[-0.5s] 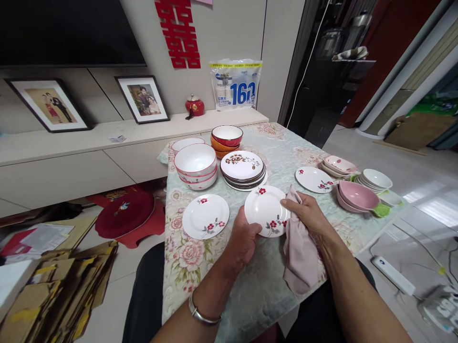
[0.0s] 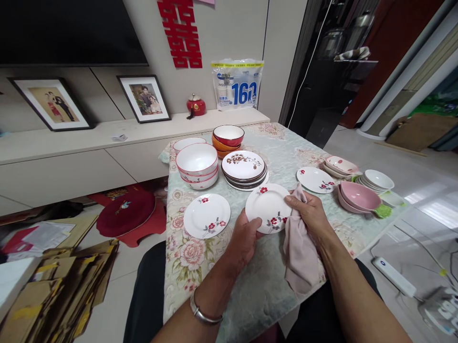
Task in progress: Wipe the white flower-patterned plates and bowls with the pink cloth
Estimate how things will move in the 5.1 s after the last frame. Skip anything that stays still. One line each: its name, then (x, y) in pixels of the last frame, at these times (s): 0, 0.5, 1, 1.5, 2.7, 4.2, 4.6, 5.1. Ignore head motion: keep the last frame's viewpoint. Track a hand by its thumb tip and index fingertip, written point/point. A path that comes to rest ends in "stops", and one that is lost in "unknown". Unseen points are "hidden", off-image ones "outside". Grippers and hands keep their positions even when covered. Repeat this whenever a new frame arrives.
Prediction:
small white plate with red flowers: (268, 208) (269, 206) (268, 204) (269, 203) (268, 213) (264, 220) stops
pink cloth: (301, 250) (299, 247) (298, 248) (298, 248) (298, 245) (283, 253) stops
left hand: (266, 220)/(262, 201) (270, 218)/(267, 208) (266, 227)/(262, 206) (259, 212)/(258, 210) (261, 215)/(246, 196) (261, 216)/(254, 202) stops
right hand: (284, 198)/(287, 197) (287, 194)/(289, 193) (285, 194)/(286, 193) (288, 194)/(288, 192) (294, 201)/(291, 189) (262, 211)/(253, 199) (259, 200)/(253, 195) (259, 206)/(251, 199)

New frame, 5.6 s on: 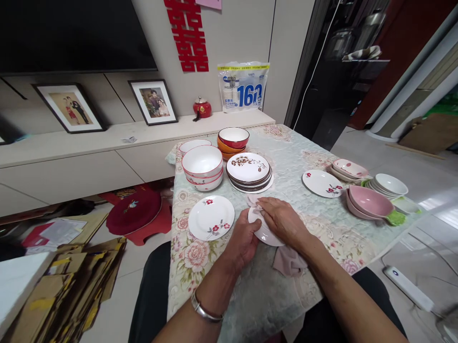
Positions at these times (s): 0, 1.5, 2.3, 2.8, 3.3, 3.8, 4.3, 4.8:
left hand: (266, 219)/(259, 205) (267, 221)/(260, 205) (262, 223)/(261, 210) (251, 204)/(259, 208) (250, 204)/(262, 208) (251, 203)/(262, 202) (252, 204)/(265, 202) (257, 208)/(260, 208)
right hand: (263, 211)/(255, 205) (263, 216)/(253, 209) (258, 222)/(252, 216) (258, 229)/(251, 225) (259, 230)/(253, 231) (268, 219)/(258, 210) (272, 207)/(265, 199) (272, 210)/(264, 209)

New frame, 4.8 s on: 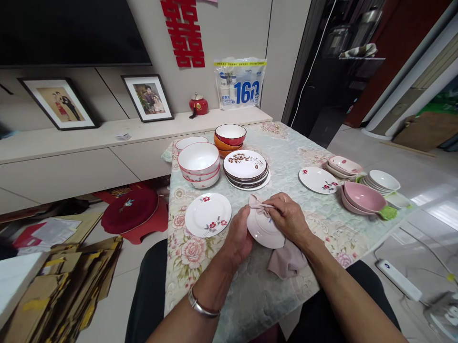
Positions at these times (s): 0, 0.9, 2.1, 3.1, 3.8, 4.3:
pink cloth: (287, 257) (286, 259) (286, 259) (290, 254) (295, 247) (301, 235)
left hand: (253, 204)/(257, 205) (255, 210)/(254, 208) (255, 216)/(254, 206) stops
right hand: (268, 207)/(261, 205) (262, 212)/(253, 206) (269, 205)/(262, 204) (272, 210)/(269, 200) (287, 196)/(285, 189) (301, 201)/(297, 190)

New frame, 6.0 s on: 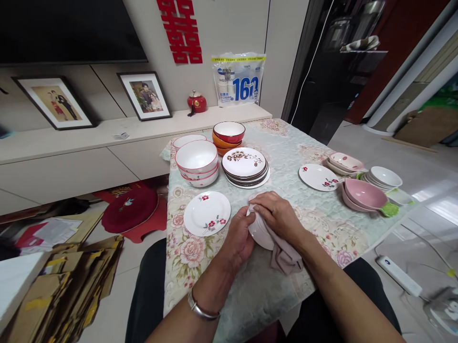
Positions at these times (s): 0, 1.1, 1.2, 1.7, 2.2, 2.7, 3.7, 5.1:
left hand: (263, 213)/(259, 206) (268, 216)/(266, 209) (268, 217)/(266, 209) (267, 219)/(265, 213) (271, 225)/(269, 213) (269, 226)/(263, 213) (269, 222)/(261, 214) (265, 226)/(261, 214)
right hand: (256, 205)/(249, 203) (265, 199)/(259, 200) (264, 200)/(258, 202) (271, 199)/(265, 200) (260, 206)/(255, 208) (258, 208)/(253, 210) (265, 203)/(260, 203) (264, 203)/(260, 203)

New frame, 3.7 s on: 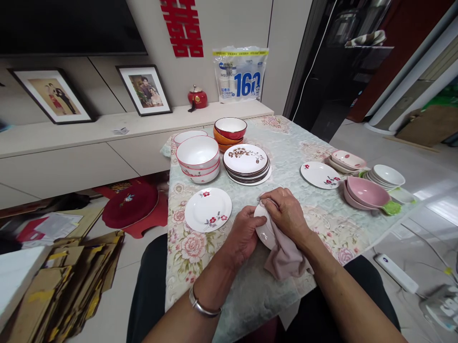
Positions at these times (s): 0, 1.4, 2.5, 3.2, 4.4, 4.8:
left hand: (270, 219)/(263, 211) (267, 223)/(263, 211) (269, 226)/(263, 208) (273, 222)/(269, 203) (260, 214)/(259, 198) (258, 215)/(257, 203)
right hand: (266, 200)/(261, 200) (266, 200)/(261, 200) (258, 209)/(254, 213) (269, 196)/(266, 197) (264, 204)/(260, 204) (266, 203)/(263, 203)

